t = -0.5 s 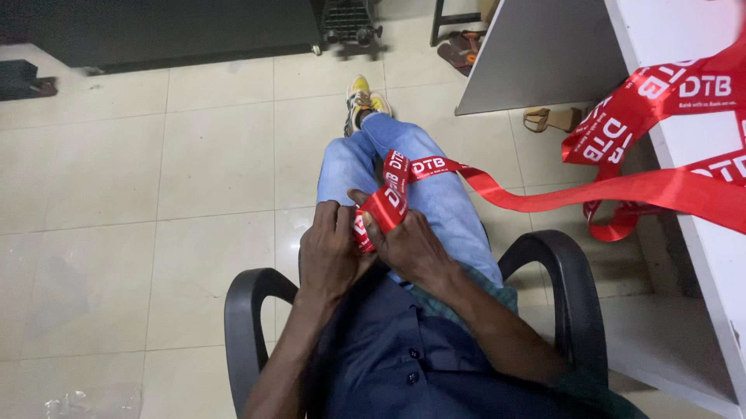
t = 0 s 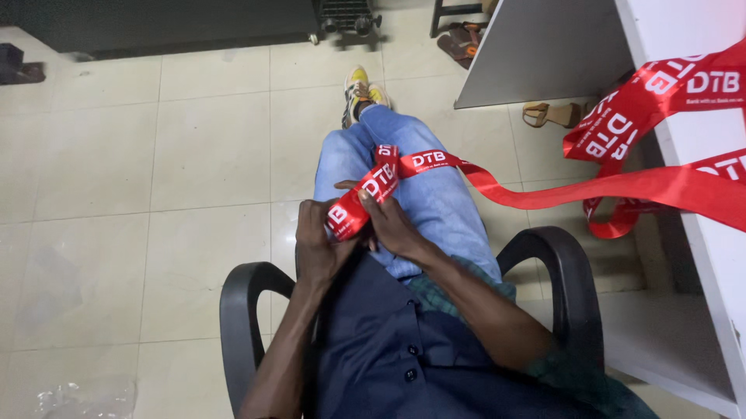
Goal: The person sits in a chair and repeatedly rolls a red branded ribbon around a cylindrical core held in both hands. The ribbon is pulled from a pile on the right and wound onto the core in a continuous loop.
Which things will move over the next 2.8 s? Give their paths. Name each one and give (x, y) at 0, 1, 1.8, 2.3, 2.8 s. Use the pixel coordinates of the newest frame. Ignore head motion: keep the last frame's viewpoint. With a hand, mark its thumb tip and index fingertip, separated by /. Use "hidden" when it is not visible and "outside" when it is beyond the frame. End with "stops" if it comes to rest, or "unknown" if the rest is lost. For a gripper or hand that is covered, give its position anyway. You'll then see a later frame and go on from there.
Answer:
right hand: (353, 184)/(347, 213) (337, 186)/(343, 222) (342, 187)/(347, 216) (339, 188)/(341, 210) (359, 177)/(366, 210)

